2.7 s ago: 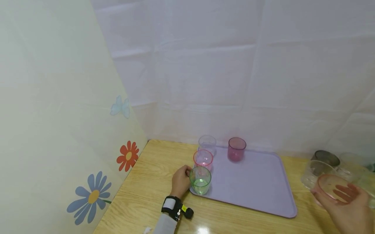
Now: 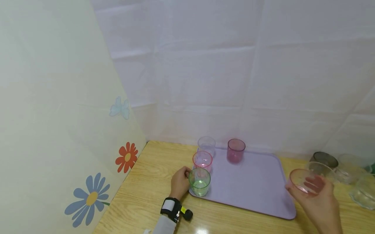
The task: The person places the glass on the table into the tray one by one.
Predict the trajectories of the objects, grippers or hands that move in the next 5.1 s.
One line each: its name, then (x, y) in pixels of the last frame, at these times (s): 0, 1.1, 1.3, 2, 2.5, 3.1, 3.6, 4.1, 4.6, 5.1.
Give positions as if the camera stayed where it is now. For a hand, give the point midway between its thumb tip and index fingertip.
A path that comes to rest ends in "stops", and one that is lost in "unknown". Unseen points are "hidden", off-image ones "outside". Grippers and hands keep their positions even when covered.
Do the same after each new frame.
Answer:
light pink transparent glass: (304, 185) (290, 180) (288, 179) (282, 178) (280, 177) (277, 177) (274, 175) (270, 174) (265, 173) (262, 172)
right hand: (312, 180) (297, 176) (295, 175) (288, 174) (287, 174) (284, 173) (281, 172) (277, 170) (272, 170) (268, 169)

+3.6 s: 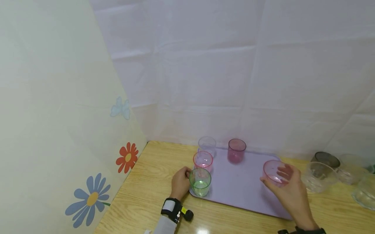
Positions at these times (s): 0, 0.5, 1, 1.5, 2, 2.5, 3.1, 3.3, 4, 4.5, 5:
light pink transparent glass: (275, 175) (271, 174) (266, 173) (263, 172) (257, 172) (255, 172) (252, 172) (251, 172) (248, 172) (246, 171) (242, 171)
right hand: (282, 172) (278, 171) (273, 170) (269, 169) (264, 169) (261, 170) (258, 169) (257, 169) (254, 170) (252, 169) (249, 168)

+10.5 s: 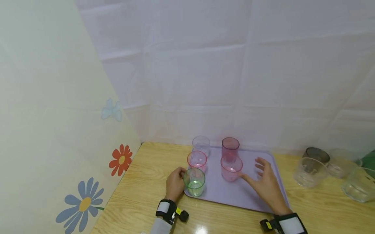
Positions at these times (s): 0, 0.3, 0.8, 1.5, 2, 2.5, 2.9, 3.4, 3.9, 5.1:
right hand: (258, 166) (263, 167) (270, 168) (279, 170) (287, 168) (301, 168) (307, 167) (317, 167) (327, 170) (325, 171)

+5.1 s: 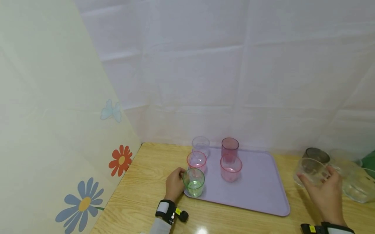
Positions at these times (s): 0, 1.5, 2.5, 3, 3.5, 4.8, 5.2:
clear colorless glass: (311, 173) (311, 176) (307, 176) (303, 179) (297, 178) (287, 179) (282, 181)
right hand: (325, 171) (324, 173) (319, 172) (315, 173) (311, 172) (298, 173) (292, 174)

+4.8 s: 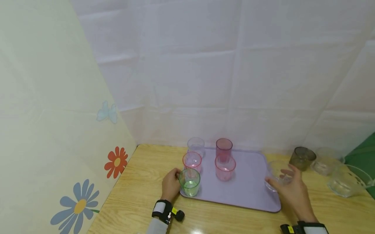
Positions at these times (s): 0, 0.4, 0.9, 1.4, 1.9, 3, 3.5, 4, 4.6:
clear colorless glass: (278, 176) (273, 178) (270, 179) (267, 179) (260, 181) (253, 184) (249, 185) (247, 185) (244, 186)
right hand: (288, 170) (282, 172) (278, 174) (273, 175) (267, 177) (258, 181) (254, 183) (252, 183) (248, 185)

